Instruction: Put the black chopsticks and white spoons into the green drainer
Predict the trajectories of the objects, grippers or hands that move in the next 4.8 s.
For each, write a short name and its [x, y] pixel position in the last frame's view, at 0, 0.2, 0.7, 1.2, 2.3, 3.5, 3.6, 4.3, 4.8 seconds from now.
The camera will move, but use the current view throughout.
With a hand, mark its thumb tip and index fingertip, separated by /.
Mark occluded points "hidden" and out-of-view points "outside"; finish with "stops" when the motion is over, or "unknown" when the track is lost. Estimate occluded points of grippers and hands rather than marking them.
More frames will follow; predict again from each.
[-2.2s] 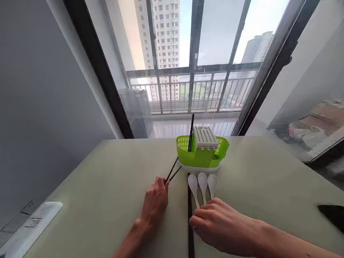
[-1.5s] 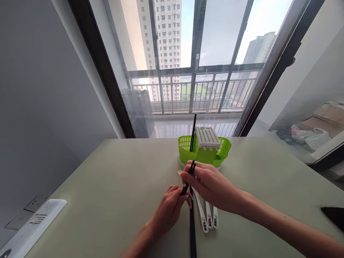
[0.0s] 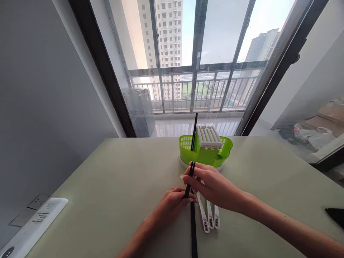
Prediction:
pair of black chopsticks: [190, 180] [189, 182] [193, 172] [195, 126] [191, 135] stops
pair of black chopsticks: [193, 218] [193, 218] [193, 218] [193, 218] [193, 218] [187, 185] [191, 183] [197, 184] [209, 119]
left hand: [191, 199]/[199, 201] [191, 197]/[199, 202] [190, 195]/[197, 200] [185, 188]/[188, 191] [197, 214]/[188, 207] [183, 190]/[183, 193] [189, 195]/[187, 198] [197, 205]/[197, 204] [193, 197]/[192, 196]
right hand: [184, 176]/[188, 185] [187, 171]/[190, 177] [199, 147]/[204, 152] [200, 100]/[203, 106] [201, 160]/[200, 161] [189, 187]/[185, 176] [189, 184]/[184, 181] [203, 167]/[207, 179] [225, 94]/[218, 106]

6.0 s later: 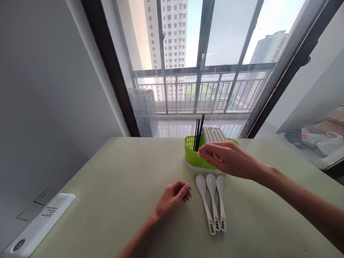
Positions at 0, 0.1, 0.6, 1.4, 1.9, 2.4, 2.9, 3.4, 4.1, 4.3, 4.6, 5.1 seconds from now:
white spoon: [205, 203] [205, 203] [205, 203] [201, 164] [202, 139] [197, 147] stops
white spoon: [221, 201] [221, 201] [221, 201] [221, 201] [221, 201] [221, 201] [221, 201] [221, 201] [223, 201] [227, 205] [224, 169] [198, 133]
right hand: [201, 155]/[201, 158] [204, 169]/[207, 173] [209, 181]/[206, 179] [203, 145]/[205, 150] [209, 132]/[208, 132] [203, 148]/[199, 147] [204, 151]/[202, 149] [222, 168]/[218, 166] [219, 180]/[222, 184] [220, 179]/[225, 187] [230, 155]/[230, 157] [201, 125]/[202, 127]

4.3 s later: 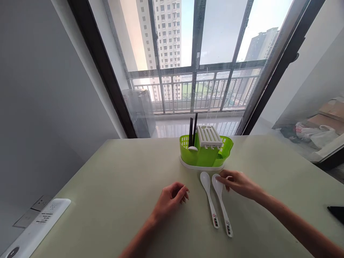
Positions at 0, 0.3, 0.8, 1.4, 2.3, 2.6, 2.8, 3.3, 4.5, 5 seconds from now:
white spoon: [209, 198] [209, 198] [209, 198] [209, 198] [209, 198] [209, 198] [210, 205] [211, 179] [190, 127] [189, 133]
white spoon: [222, 203] [215, 167] [190, 133] [182, 144] [188, 144] stops
left hand: [188, 187]/[188, 195] [188, 187]/[189, 195] [189, 188]/[189, 196] [189, 189]/[189, 197] [193, 189]/[193, 192] [214, 187]/[201, 175] [213, 182]/[208, 177] [210, 168]/[204, 149] [182, 132]/[178, 125] [180, 138]/[178, 131]
right hand: [215, 177]/[221, 185] [222, 153]/[223, 155] [193, 125]/[194, 126] [186, 143]/[187, 147] [224, 172]/[222, 172] [223, 173]/[220, 172] [222, 172]/[220, 172] stops

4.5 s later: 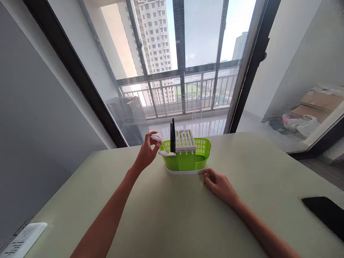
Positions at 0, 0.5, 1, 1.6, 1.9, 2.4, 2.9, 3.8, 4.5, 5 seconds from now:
green plastic drainer: [186, 155] [186, 155] [186, 155] [186, 155] [188, 155] [215, 148] [224, 146] stops
white spoon: [158, 140] [157, 145] [159, 149] [182, 141] stops
left hand: [161, 141]/[158, 134] [160, 147]/[159, 140] [159, 152]/[161, 146] [146, 171]/[143, 163] [142, 174]/[141, 170] [145, 176]/[146, 174] [146, 177]/[147, 175] [152, 184]/[154, 183] stops
right hand: [205, 177]/[202, 177] [205, 177]/[202, 177] [205, 177]/[202, 177] [204, 169]/[203, 160] [206, 166]/[206, 159] [233, 158]/[233, 152] unknown

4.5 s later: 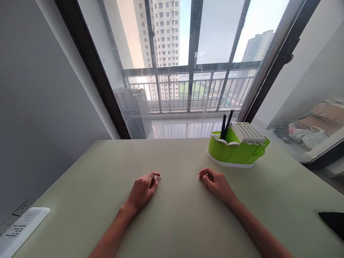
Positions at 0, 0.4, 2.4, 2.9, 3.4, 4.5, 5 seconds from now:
green plastic drainer: [237, 148] [237, 148] [237, 147] [230, 148] [209, 152] [192, 160] [192, 160]
bunch of black chopsticks: [226, 126] [226, 126] [226, 126] [226, 126] [226, 126] [226, 126] [182, 139]
left hand: [158, 179]/[160, 178] [158, 179]/[160, 178] [158, 179]/[160, 178] [158, 179]/[160, 178] [158, 179]/[160, 178] [166, 131]/[164, 132] [182, 132]/[178, 131]
right hand: [203, 176]/[200, 178] [203, 176]/[199, 177] [240, 167]/[252, 155] [237, 167]/[242, 159] [217, 172]/[218, 163] [209, 175]/[213, 179] [199, 181]/[208, 190]

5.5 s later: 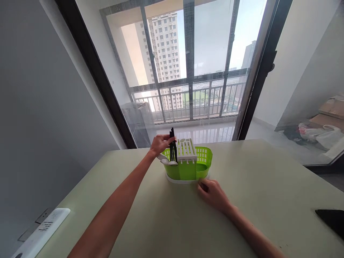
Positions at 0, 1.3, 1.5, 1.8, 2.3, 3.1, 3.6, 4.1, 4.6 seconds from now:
bunch of black chopsticks: [173, 145] [101, 211] [100, 217] [101, 218] [114, 219] stops
white spoon: [161, 157] [161, 157] [161, 157] [161, 157] [161, 157] hidden hidden [170, 158] [173, 160]
white spoon: [165, 161] [165, 161] [165, 161] [165, 161] [165, 161] [165, 161] [165, 161] [171, 160] [173, 160]
left hand: [178, 138]/[177, 138] [125, 181]/[124, 185] [125, 188]/[121, 191] [126, 193]/[121, 190] [133, 180]/[126, 179] [178, 171]/[174, 156] [181, 167]/[177, 159] [181, 166]/[177, 161] [178, 164]/[177, 163]

